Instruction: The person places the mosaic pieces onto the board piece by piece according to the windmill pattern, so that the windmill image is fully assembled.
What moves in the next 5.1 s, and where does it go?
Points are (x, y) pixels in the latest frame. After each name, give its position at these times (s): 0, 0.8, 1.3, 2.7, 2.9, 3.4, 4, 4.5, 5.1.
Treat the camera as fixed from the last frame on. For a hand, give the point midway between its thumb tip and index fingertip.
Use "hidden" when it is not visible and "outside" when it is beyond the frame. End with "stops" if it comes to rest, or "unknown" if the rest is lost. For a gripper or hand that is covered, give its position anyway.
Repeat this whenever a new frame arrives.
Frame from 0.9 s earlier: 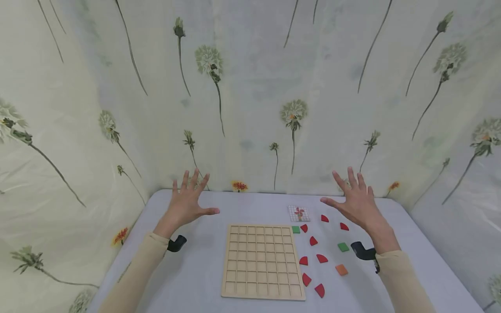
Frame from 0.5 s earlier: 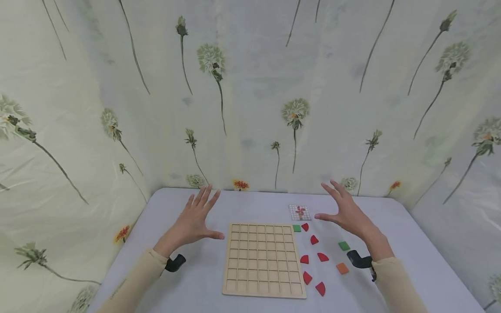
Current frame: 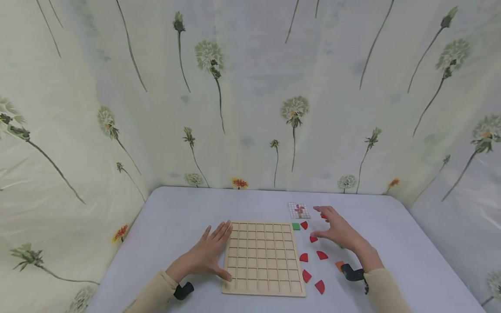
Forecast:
wooden grid board: (263, 256) (263, 257) (265, 250) (253, 243) (254, 243) stops
red quarter-circle mosaic piece: (313, 238) (313, 238) (312, 237) (311, 234) (309, 232) (297, 221) (269, 213) (257, 218) (254, 221)
left hand: (242, 247) (243, 263) (245, 256) (236, 249) unknown
right hand: (320, 218) (317, 234) (316, 234) (318, 232) (315, 230) (304, 219) (278, 211) (267, 215) (263, 218)

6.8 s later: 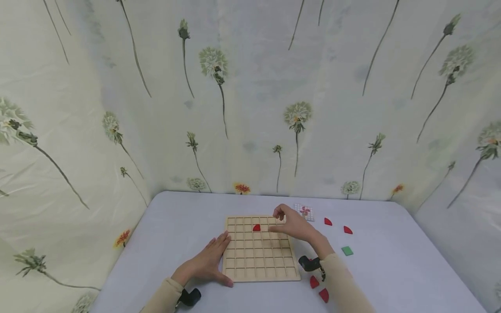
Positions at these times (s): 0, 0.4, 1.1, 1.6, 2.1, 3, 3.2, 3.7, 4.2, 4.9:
right hand: (281, 220) (301, 216) (318, 223) (315, 229) (318, 230) (320, 229) (319, 222) (321, 225) (319, 229) (317, 224)

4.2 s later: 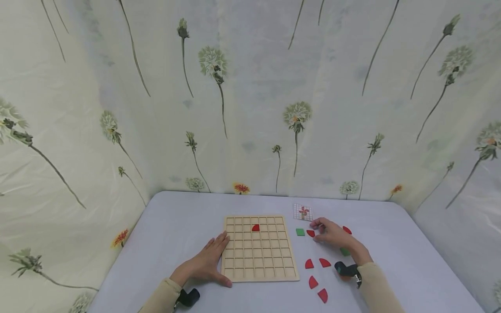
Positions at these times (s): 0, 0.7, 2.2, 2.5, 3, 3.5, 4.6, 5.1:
red quarter-circle mosaic piece: (311, 233) (310, 226) (256, 231) stops
right hand: (318, 230) (316, 225) (265, 230) (265, 232) (266, 232) (265, 230) (277, 221) (315, 212)

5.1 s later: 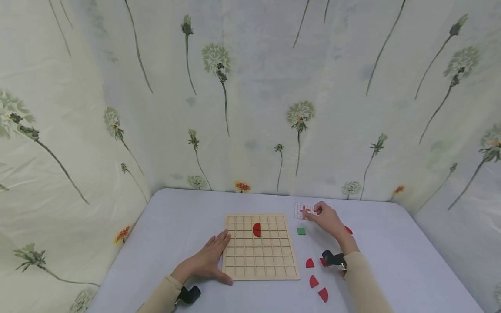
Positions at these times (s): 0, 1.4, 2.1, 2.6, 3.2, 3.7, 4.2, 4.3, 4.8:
red quarter-circle mosaic piece: hidden (325, 224) (318, 217) (296, 213) (272, 225) (265, 232) stops
right hand: (317, 211) (332, 221) (325, 216) (306, 212) (282, 222) (276, 228) stops

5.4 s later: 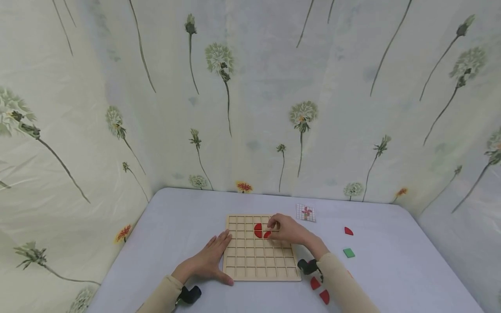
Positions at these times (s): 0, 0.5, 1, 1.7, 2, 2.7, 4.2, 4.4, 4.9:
red quarter-circle mosaic piece: (348, 231) (348, 231) (348, 231) (348, 231) (347, 230) (345, 226) (282, 226) (278, 230) (276, 233)
right hand: (278, 229) (304, 219) (344, 216) (355, 227) (354, 228) (350, 225) (289, 225) (286, 229) (283, 231)

